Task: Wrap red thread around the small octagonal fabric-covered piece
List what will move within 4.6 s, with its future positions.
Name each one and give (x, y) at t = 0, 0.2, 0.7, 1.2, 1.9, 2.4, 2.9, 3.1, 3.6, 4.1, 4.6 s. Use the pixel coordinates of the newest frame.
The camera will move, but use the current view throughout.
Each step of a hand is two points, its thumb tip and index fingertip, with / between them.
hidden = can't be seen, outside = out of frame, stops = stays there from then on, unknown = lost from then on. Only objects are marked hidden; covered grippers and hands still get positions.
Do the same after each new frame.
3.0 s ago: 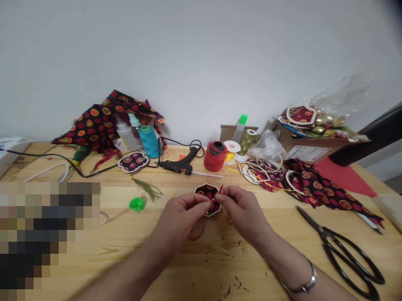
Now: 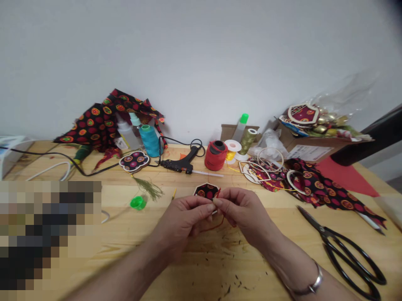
red thread: (216, 203) (216, 204) (215, 203) (210, 199) (207, 198) (212, 201) (215, 203) stops
left hand: (215, 206)/(216, 210) (214, 205)/(215, 209) (213, 204)/(213, 210) (209, 198)/(210, 205) (206, 197)/(204, 201) (210, 199)/(212, 204) (214, 203)/(215, 208) (215, 204)/(216, 209) (218, 207)/(220, 210) (215, 205)/(217, 208) (215, 206)/(216, 211)
right hand: (214, 200)/(217, 204) (213, 201)/(216, 203) (212, 199)/(215, 204) (218, 198)/(217, 206) (208, 233)/(204, 233) (216, 194)/(214, 193) (215, 196)/(219, 204) (215, 197)/(219, 204) (216, 198)/(219, 203) (221, 189)/(217, 203) (215, 199)/(216, 204)

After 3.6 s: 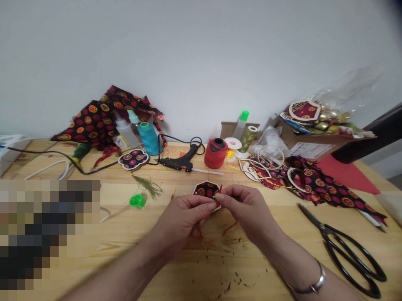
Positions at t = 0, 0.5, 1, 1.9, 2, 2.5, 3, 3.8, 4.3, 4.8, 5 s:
left hand: (218, 204)/(219, 208) (215, 203)/(217, 206) (215, 204)/(216, 209) (212, 203)/(214, 207) (212, 203)/(215, 207) (215, 204)/(214, 212) (213, 202)/(216, 208) (217, 207)/(217, 212) (218, 209)/(215, 217) (216, 206)/(220, 209) (215, 204)/(218, 207)
right hand: (216, 196)/(219, 201) (221, 186)/(217, 201) (214, 197)/(216, 202) (216, 200)/(215, 205) (217, 201)/(215, 204) (216, 202)/(216, 205) (217, 202)/(213, 203) (215, 199)/(219, 204) (216, 201)/(219, 206) (217, 198)/(216, 205) (218, 196)/(215, 205)

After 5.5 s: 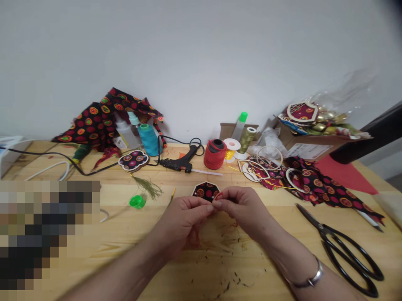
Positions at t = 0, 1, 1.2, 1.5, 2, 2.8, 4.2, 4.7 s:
left hand: (216, 206)/(217, 211) (215, 206)/(213, 216) (220, 213)/(215, 222) (221, 218)/(219, 228) (220, 217)/(219, 226) (215, 207)/(219, 192) (214, 203)/(215, 207) (211, 202)/(211, 206)
right hand: (215, 204)/(216, 206) (220, 197)/(218, 201) (219, 198)/(219, 202) (217, 197)/(220, 203) (217, 197)/(223, 203) (217, 200)/(219, 206) (212, 199)/(217, 202) (214, 195)/(215, 201)

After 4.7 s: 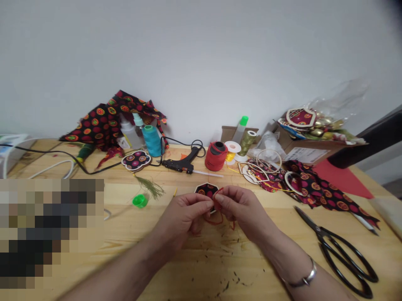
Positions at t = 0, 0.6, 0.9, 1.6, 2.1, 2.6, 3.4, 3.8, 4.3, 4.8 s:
red thread: (215, 201) (211, 196) (209, 200) (206, 202) (214, 200) stops
left hand: (213, 202)/(213, 206) (210, 196)/(211, 200) (208, 196)/(209, 200) (208, 196)/(207, 199) (213, 202)/(215, 206) (215, 204)/(218, 210) stops
right hand: (215, 195)/(216, 201) (219, 196)/(221, 206) (213, 215)/(210, 218) (223, 216)/(214, 219) (214, 199)/(216, 201) (216, 196)/(219, 203) (214, 200)/(211, 201) (217, 201)/(214, 205) stops

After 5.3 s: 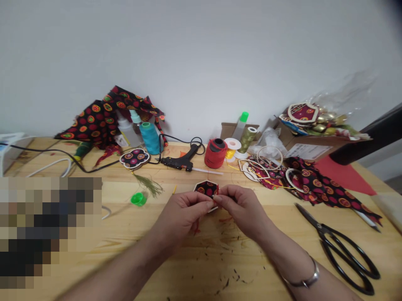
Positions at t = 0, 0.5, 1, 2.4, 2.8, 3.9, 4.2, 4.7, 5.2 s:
red thread: (214, 198) (216, 196) (221, 200) (217, 211) (216, 203) (215, 204) (214, 204) (214, 202) (211, 196)
left hand: (214, 202)/(215, 207) (212, 198)/(213, 202) (218, 212)/(220, 218) (211, 199)/(218, 191) (216, 205)/(220, 195) (216, 205)/(210, 217) (214, 203)/(212, 216) (214, 202)/(215, 206) (210, 196)/(209, 200)
right hand: (216, 197)/(214, 202) (221, 191)/(221, 199) (220, 191)/(222, 200) (217, 198)/(217, 205) (215, 201)/(216, 206) (215, 200)/(214, 202) (214, 198)/(215, 201) (213, 198)/(212, 200) (218, 195)/(220, 207)

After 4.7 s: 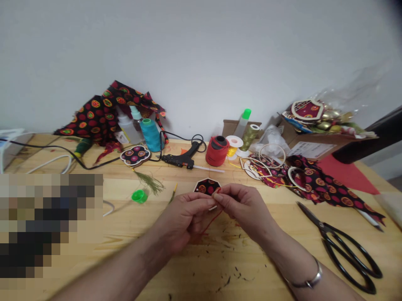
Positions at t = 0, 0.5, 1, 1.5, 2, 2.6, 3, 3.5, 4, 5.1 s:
left hand: (215, 200)/(217, 204) (212, 194)/(211, 198) (209, 193)/(208, 195) (210, 192)/(207, 197) (218, 203)/(220, 204) (218, 203)/(220, 205) (219, 201)/(221, 202) (217, 199)/(220, 201) (218, 200)/(220, 202) (216, 197)/(216, 205)
right hand: (215, 195)/(214, 198) (220, 193)/(222, 205) (210, 222)/(210, 228) (227, 199)/(222, 204) (215, 195)/(217, 198) (218, 194)/(220, 199) (220, 192)/(220, 197) (218, 191)/(213, 196) (216, 196)/(219, 198) (215, 196)/(219, 198)

